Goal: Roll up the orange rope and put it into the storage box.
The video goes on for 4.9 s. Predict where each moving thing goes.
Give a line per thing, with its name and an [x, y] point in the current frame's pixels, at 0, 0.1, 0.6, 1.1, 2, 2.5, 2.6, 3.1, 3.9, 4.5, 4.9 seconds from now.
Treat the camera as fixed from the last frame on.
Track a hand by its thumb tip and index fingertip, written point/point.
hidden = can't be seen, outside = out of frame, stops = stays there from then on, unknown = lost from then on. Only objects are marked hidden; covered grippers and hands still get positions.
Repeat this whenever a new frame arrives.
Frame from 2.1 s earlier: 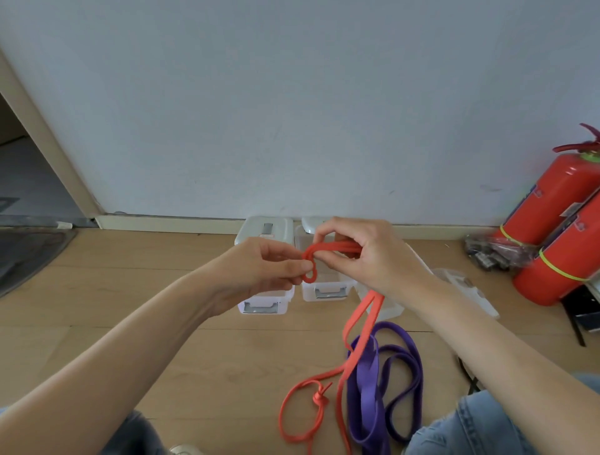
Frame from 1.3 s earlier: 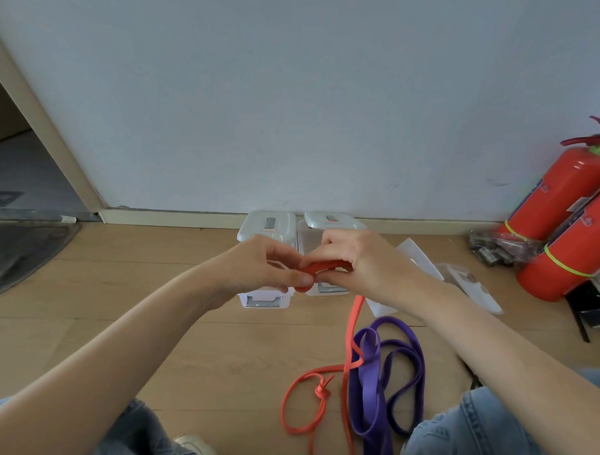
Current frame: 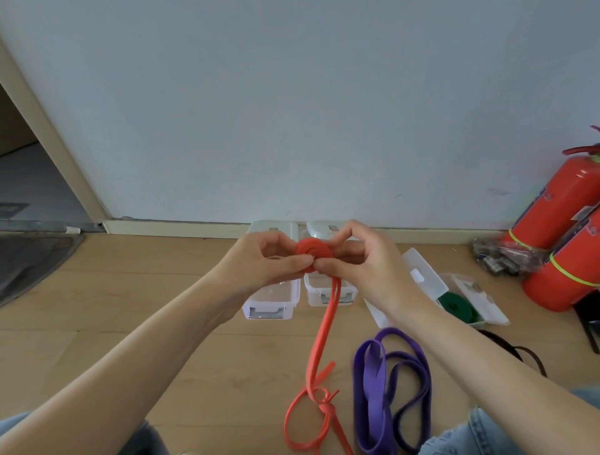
orange rope: [315, 250] [319, 265] [304, 243] [309, 271] [302, 251] [313, 273] [315, 274] [304, 246] [312, 281] [310, 287] [301, 251]
left hand: [314, 262]/[309, 258] [316, 277]/[313, 268] [302, 246]/[310, 241] [306, 266]/[310, 259] [307, 256]/[306, 247] [315, 280]/[316, 267] [317, 279]/[319, 267] [307, 253]/[308, 242] [306, 283]/[316, 273] [310, 285]/[317, 279] [296, 245]/[304, 241]
right hand: [313, 264]/[326, 253] [317, 273]/[309, 261] [318, 251]/[326, 243] [317, 264]/[327, 245] [324, 251]/[330, 234] [316, 260]/[303, 248] [314, 258]/[298, 247] [317, 253]/[324, 232] [322, 266]/[307, 252] [323, 269]/[314, 257] [323, 249]/[326, 237]

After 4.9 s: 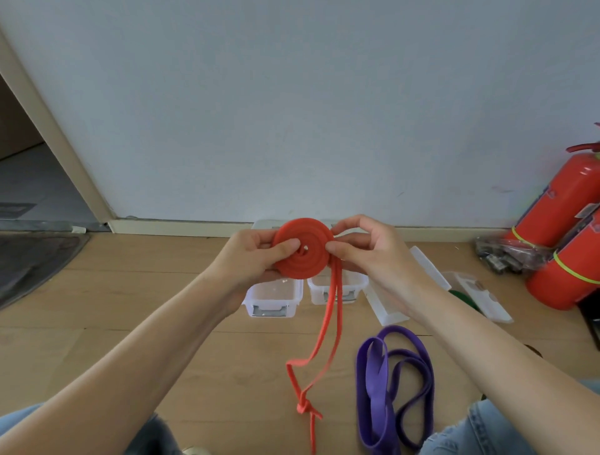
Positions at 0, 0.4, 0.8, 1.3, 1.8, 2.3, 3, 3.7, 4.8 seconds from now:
orange rope: [304, 249] [304, 277] [307, 262] [293, 243] [305, 274] [294, 245] [283, 254] [281, 247] [299, 254]
left hand: [299, 243]/[307, 239] [315, 247]/[291, 276] [306, 235]/[313, 253] [289, 212]/[284, 242] [305, 250]/[310, 252] [286, 205]/[286, 232] [287, 199]/[269, 237] [291, 208]/[296, 217] [273, 216]/[289, 238]
right hand: [326, 246]/[328, 235] [319, 260]/[319, 248] [324, 254]/[326, 242] [318, 257]/[324, 246] [325, 264]/[311, 237] [317, 252]/[323, 240] [305, 270]/[309, 260] [323, 243]/[318, 240] [321, 255]/[317, 231]

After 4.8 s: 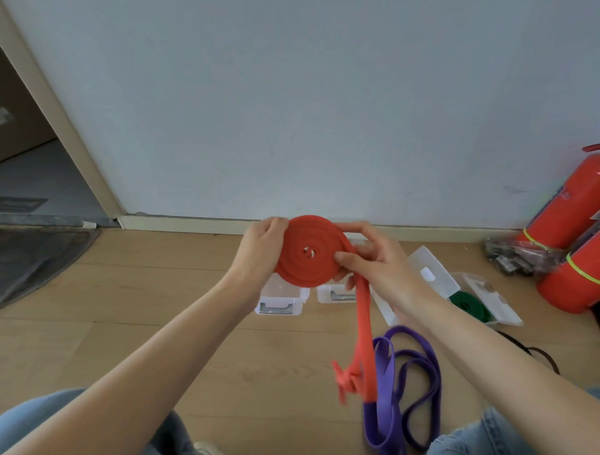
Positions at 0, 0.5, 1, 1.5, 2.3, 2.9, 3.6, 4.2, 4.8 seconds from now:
orange rope: [309, 251] [292, 243] [312, 265] [301, 240] [323, 247] [407, 246] [403, 288] [390, 297] [398, 302]
small frosted box with hinged lid: [422, 280] [422, 280] [422, 280] [422, 280] [422, 280] [422, 280] [417, 267] [410, 270] [410, 272]
left hand: [284, 212]/[299, 235] [273, 192]/[284, 222] [317, 228]/[321, 234] [288, 207]/[294, 216] [317, 209]/[321, 220] [389, 221]/[394, 233] [387, 295]/[380, 300] [385, 299]/[380, 300] [390, 289]/[393, 281]
right hand: [332, 252]/[328, 228] [313, 259]/[319, 238] [329, 254]/[321, 220] [326, 250]/[330, 236] [360, 247]/[348, 227] [422, 234]/[421, 235] [404, 285]/[408, 274] [397, 289]/[398, 295] [398, 294]/[394, 291]

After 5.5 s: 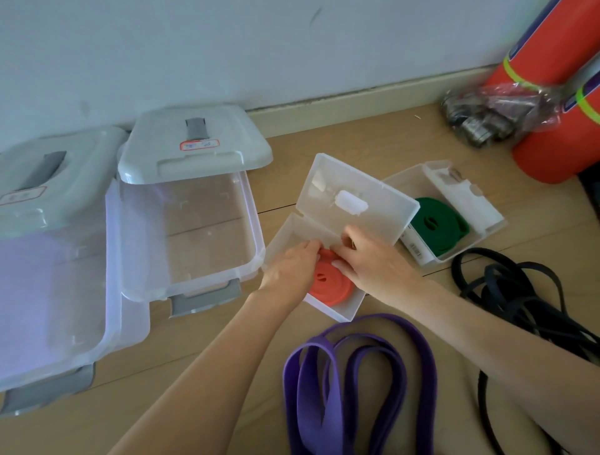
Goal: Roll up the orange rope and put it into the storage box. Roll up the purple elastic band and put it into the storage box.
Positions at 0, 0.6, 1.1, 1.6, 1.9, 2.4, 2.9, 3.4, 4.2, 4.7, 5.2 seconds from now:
purple elastic band: [347, 387] [347, 387] [344, 426] [337, 422] [339, 435] outside hidden hidden hidden hidden hidden
small frosted box with hinged lid: [336, 236] [335, 236] [334, 244] [349, 240] [407, 299] stops
left hand: [315, 251]/[318, 249] [311, 246]/[313, 234] [309, 373]/[284, 346] [272, 341]/[284, 328] [291, 362]/[301, 368] outside/[324, 434] unknown
right hand: [334, 257]/[338, 250] [344, 266]/[343, 257] [362, 323]/[354, 303] [340, 273]/[346, 269] [307, 308]/[317, 288] outside unknown

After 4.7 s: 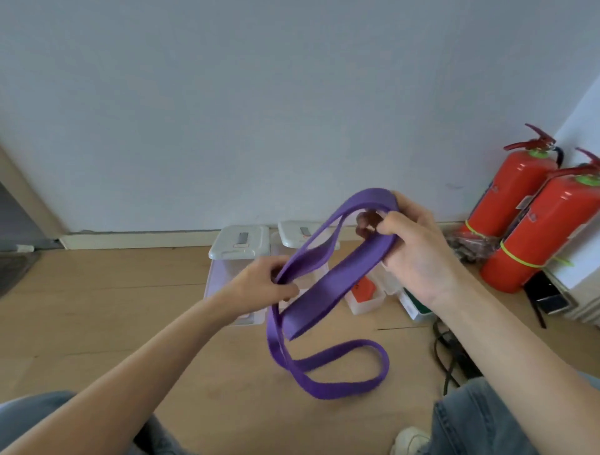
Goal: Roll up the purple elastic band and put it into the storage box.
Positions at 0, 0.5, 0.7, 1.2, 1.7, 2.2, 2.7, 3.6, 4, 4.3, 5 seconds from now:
purple elastic band: [323, 286] [324, 347] [333, 264] [296, 343] [321, 295] [357, 316] [325, 333] [354, 338] [349, 343] [349, 349] [346, 369]
left hand: [294, 287]/[293, 288] [310, 273]/[305, 272] [290, 327]/[294, 325] [319, 280]/[316, 273] [285, 275]/[291, 275] [272, 291]/[267, 294] [298, 315]/[293, 310] [318, 260]/[317, 274] [329, 273]/[339, 279] [302, 253]/[314, 263] [314, 348]/[332, 330]
right hand: [372, 230]/[366, 215] [320, 291]/[332, 285] [360, 231]/[361, 224] [315, 297]/[320, 287] [344, 334]/[350, 287] [356, 275]/[364, 278] [347, 267]/[338, 239] [319, 278]/[321, 267] [325, 257]/[334, 255] [306, 290]/[304, 243] [312, 328]/[299, 315]

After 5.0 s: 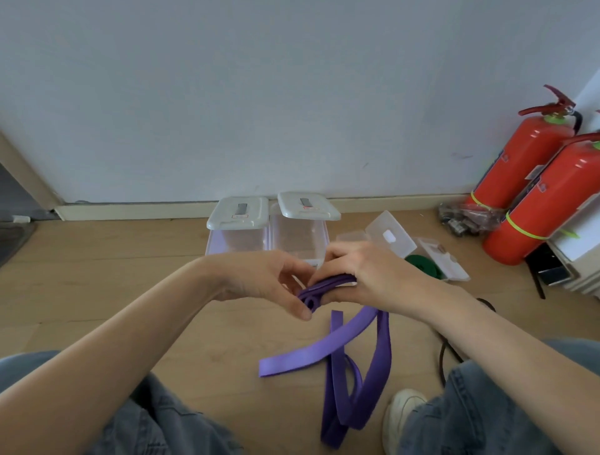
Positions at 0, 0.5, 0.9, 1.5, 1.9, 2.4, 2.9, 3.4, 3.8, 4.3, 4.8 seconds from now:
purple elastic band: [345, 338] [351, 310] [316, 269] [334, 287] [316, 219] [304, 192] [326, 228] [312, 189] [318, 250] [311, 218] [321, 251]
left hand: [313, 317]/[331, 299] [319, 217]/[331, 212] [307, 184]/[321, 192] [318, 236]/[323, 216] [315, 219]/[319, 207] [300, 182]/[299, 181] [316, 234]/[320, 204] [301, 198]/[311, 185] [317, 244]/[319, 226] [298, 208]/[301, 202] [309, 270]/[311, 246]
right hand: [311, 297]/[297, 284] [329, 221]/[341, 203] [311, 204]/[327, 197] [321, 225]/[323, 195] [315, 217]/[324, 191] [319, 203]/[333, 188] [325, 215]/[306, 195] [336, 198]/[341, 183] [319, 235]/[310, 220] [328, 224]/[335, 209] [330, 251]/[321, 234]

